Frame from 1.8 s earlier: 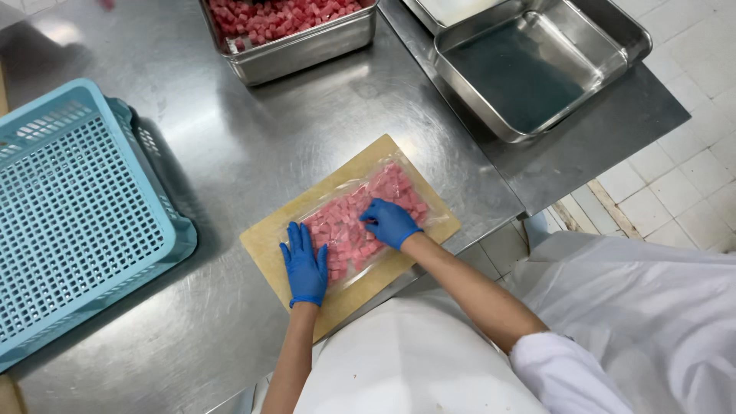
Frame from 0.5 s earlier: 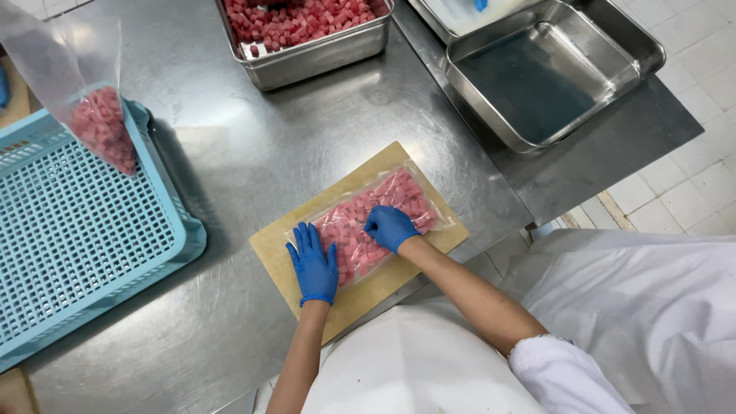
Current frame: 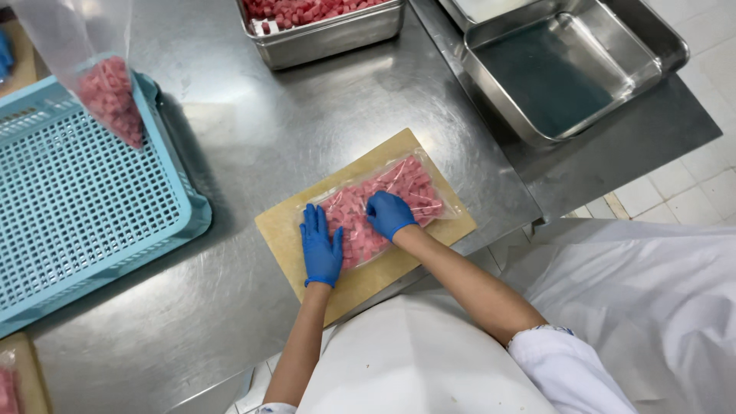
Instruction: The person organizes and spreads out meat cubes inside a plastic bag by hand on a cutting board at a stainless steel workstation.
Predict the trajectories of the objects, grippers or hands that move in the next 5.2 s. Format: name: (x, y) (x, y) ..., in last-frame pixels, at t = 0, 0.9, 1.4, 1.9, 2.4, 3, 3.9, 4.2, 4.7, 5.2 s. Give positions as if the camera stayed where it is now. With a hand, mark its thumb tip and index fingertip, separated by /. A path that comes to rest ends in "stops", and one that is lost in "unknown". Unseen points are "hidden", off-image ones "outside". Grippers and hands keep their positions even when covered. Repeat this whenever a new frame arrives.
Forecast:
right hand: (368, 218)/(369, 213) (378, 232)/(370, 227) (381, 215)/(368, 199) (407, 198)/(404, 192) (404, 201)/(400, 198) (403, 204)/(399, 203) (380, 221)/(376, 218) (374, 236)/(368, 228) (377, 231)/(375, 231) (359, 251)/(355, 246)

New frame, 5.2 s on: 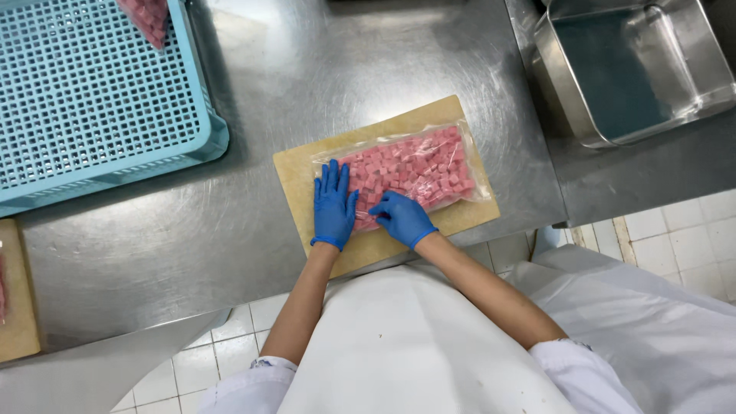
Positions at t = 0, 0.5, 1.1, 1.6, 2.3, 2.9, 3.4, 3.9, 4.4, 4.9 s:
left hand: (356, 193)/(347, 167) (356, 185)/(344, 161) (329, 183)/(318, 160) (362, 181)/(341, 155) (357, 184)/(336, 160) stops
right hand: (378, 220)/(375, 213) (378, 207)/(376, 204) (379, 220)/(376, 218) (416, 200)/(410, 196) (410, 214)/(411, 209) (415, 209)/(410, 208) (432, 207)/(424, 198) (446, 204)/(438, 190) (445, 199)/(438, 191) (451, 207)/(447, 204)

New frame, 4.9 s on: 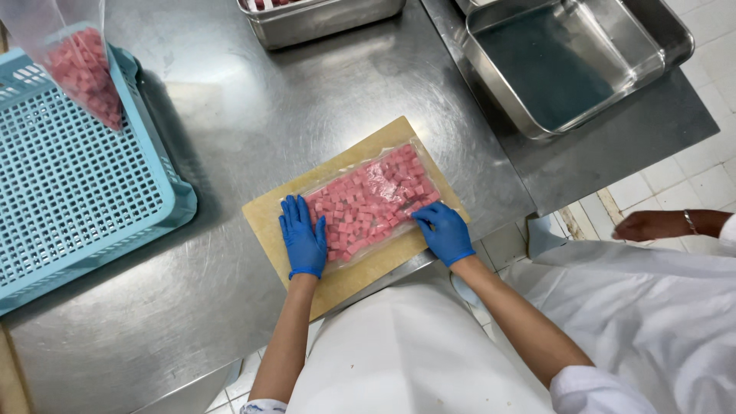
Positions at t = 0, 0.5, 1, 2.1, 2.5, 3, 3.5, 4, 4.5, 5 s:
right hand: (418, 219)/(413, 216) (398, 223)/(393, 221) (397, 216)/(392, 215) (386, 219)/(373, 206) (424, 210)/(415, 198) (408, 198)/(408, 194) (410, 197)/(407, 193) (406, 197)/(405, 195) (426, 194)/(425, 187) (419, 189)/(417, 185)

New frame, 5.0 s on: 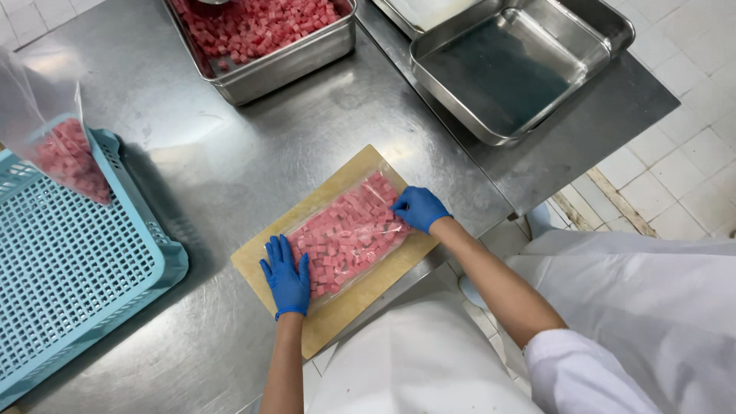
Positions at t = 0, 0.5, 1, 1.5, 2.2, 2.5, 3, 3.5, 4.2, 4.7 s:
left hand: (305, 255)/(283, 236) (307, 257)/(286, 239) (308, 255)/(282, 238) (397, 243)/(394, 215) (397, 239)/(393, 220) (380, 235)/(379, 215) (311, 248)/(288, 230) (299, 259)/(280, 240) (294, 259)/(283, 242) (292, 261)/(281, 243)
right hand: (395, 213)/(394, 209) (390, 224)/(387, 218) (391, 217)/(388, 218) (411, 219)/(418, 207) (427, 214)/(425, 207) (414, 224)/(413, 219) (404, 222)/(404, 216) (400, 220)/(399, 217) (386, 215)/(384, 210) (395, 217)/(390, 217)

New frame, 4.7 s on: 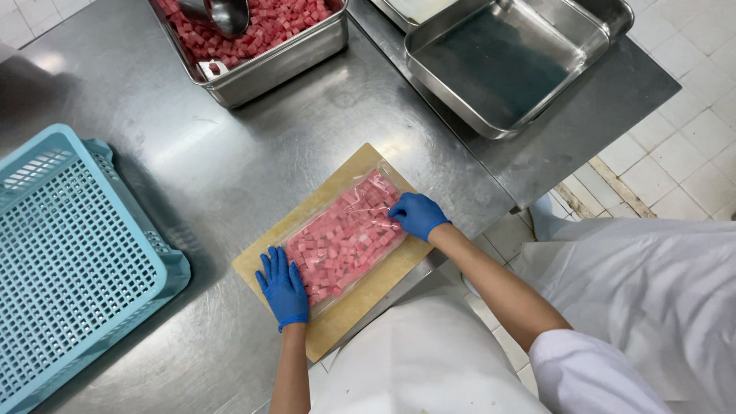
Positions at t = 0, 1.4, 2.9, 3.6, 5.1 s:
left hand: (293, 265)/(282, 247) (295, 264)/(284, 247) (296, 269)/(285, 252) (291, 270)/(279, 252) (385, 240)/(383, 226)
right hand: (396, 216)/(390, 216) (387, 232)/(381, 227) (405, 245)/(388, 225) (363, 263)/(363, 270) (394, 232)/(390, 224)

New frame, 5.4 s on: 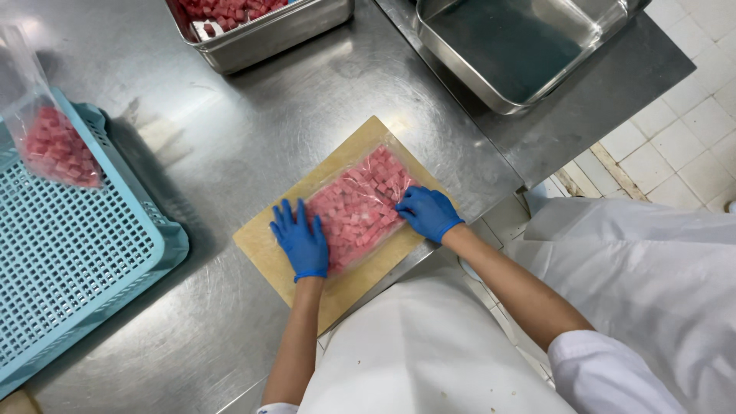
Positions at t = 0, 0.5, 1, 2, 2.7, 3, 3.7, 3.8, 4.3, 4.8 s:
left hand: (318, 218)/(302, 201) (299, 228)/(282, 210) (299, 230)/(284, 212) (301, 229)/(285, 212) (299, 229)/(283, 212) (299, 231)/(284, 212) (299, 229)/(283, 212) (298, 230)/(283, 212) (354, 168)/(344, 141) (346, 183)/(343, 166)
right hand: (400, 213)/(400, 212) (388, 215)/(381, 207) (391, 212)/(389, 210) (375, 221)/(373, 211) (373, 213)/(369, 204) (375, 215)/(371, 207) (368, 217)/(364, 216) (385, 198)/(375, 196) (362, 165)/(357, 143) (397, 228)/(386, 210)

